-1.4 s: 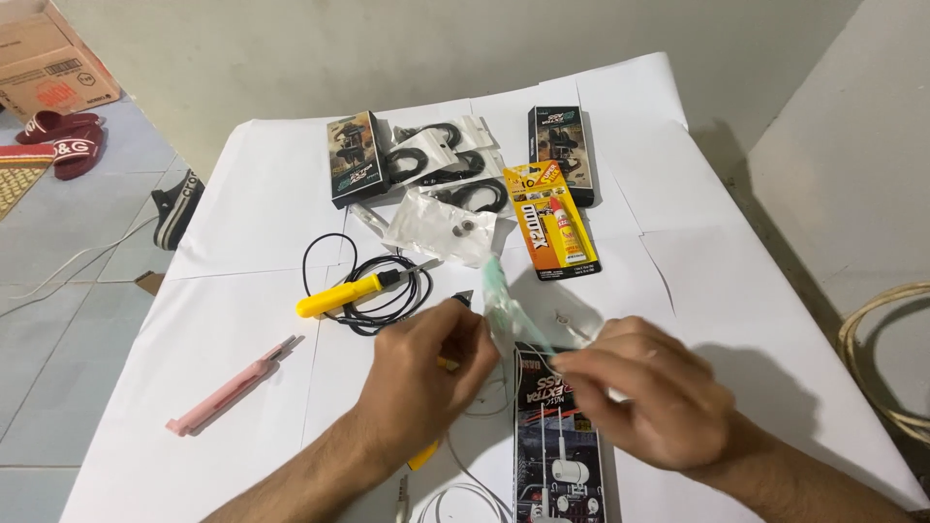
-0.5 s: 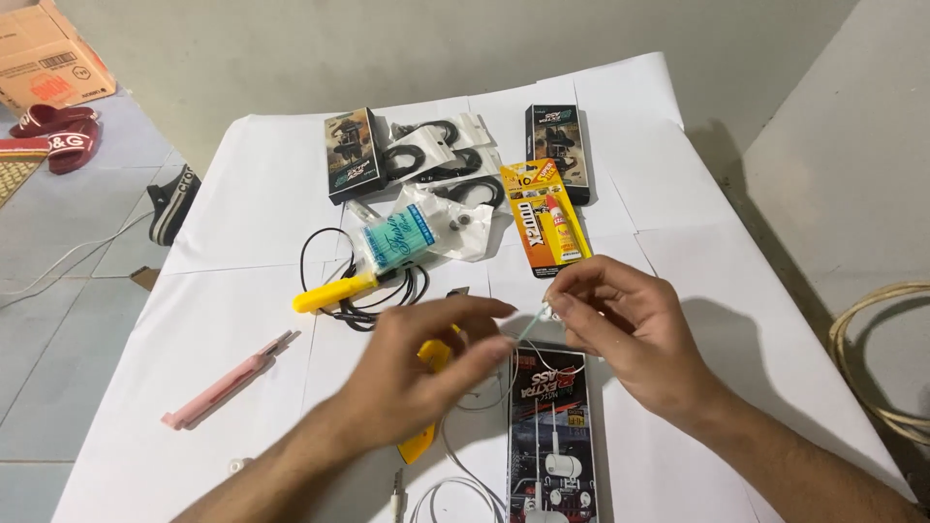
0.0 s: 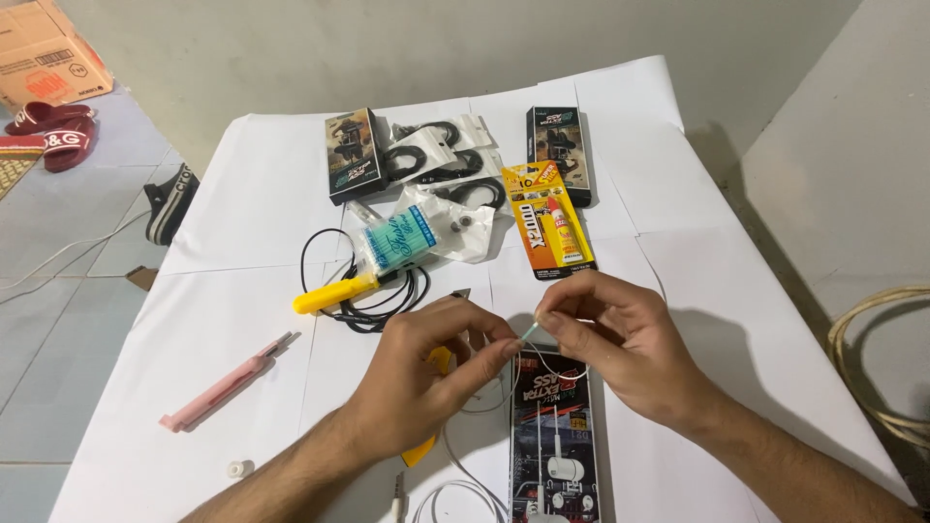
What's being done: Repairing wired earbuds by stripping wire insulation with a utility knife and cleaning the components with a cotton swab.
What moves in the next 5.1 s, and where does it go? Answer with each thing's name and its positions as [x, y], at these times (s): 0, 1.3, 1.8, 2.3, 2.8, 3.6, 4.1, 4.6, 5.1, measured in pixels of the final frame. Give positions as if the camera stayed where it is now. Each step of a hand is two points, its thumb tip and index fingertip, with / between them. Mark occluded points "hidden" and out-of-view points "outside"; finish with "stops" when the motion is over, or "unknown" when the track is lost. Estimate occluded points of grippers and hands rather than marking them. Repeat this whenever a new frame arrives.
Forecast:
teal cotton swab: [527, 333] [508, 327] [513, 339] [509, 346] [509, 348] [508, 350] [508, 354] [511, 353] [450, 340]
white wired earbuds: hidden [539, 311] [534, 322] [525, 334] [518, 342] [516, 343] [514, 347] [516, 340] [516, 335]
left hand: [512, 357]/[509, 355] [497, 346]/[501, 333] [496, 356]/[502, 348] [498, 369]/[502, 360] [497, 372]/[498, 367] [496, 367]/[495, 365] [503, 375]/[499, 373] [497, 378]/[498, 375] [474, 346]/[468, 343]
right hand: [548, 332]/[544, 321] [569, 323]/[567, 302] [563, 339]/[546, 313] [561, 351]/[546, 330] [550, 361]/[534, 339] [549, 364]/[534, 344] [551, 372]/[530, 349] [550, 356]/[536, 338] [550, 352]/[541, 332]

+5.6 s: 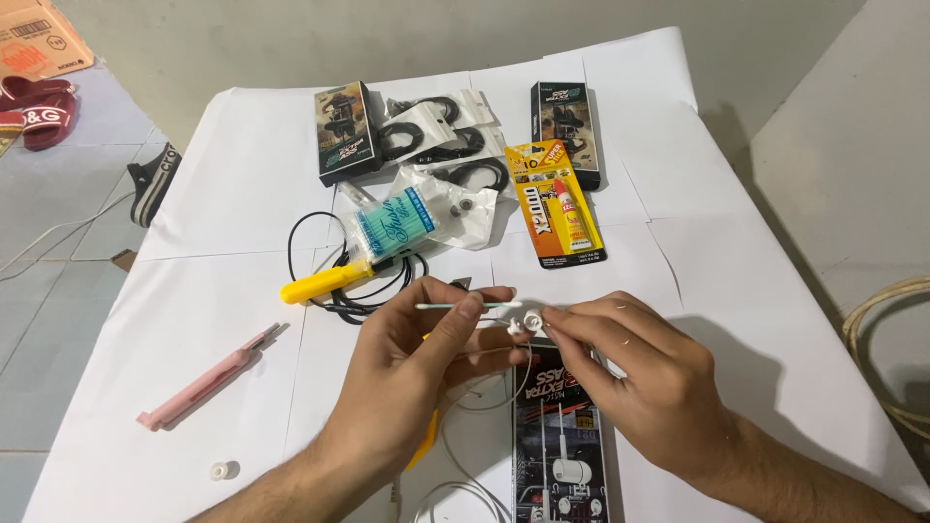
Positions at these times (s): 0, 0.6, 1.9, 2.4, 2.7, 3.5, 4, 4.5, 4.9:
teal cotton swab: [468, 305] [471, 310] [521, 337] [521, 333] [477, 313] [494, 319] [499, 324] [489, 314] [482, 307]
left hand: [471, 309]/[482, 316] [477, 319]/[488, 314] [508, 365]/[506, 355] [505, 359]/[507, 351] [490, 323]/[499, 322] [503, 331]/[505, 330] [507, 336]/[511, 334] [494, 326]/[496, 327] [484, 315]/[487, 319]
right hand: [563, 340]/[553, 321] [558, 346]/[549, 330] [562, 350]/[551, 328] [561, 341]/[553, 325] [565, 340]/[556, 321] [565, 361]/[556, 344] [544, 373]/[541, 336] [558, 372]/[535, 315] [557, 364]/[544, 316]

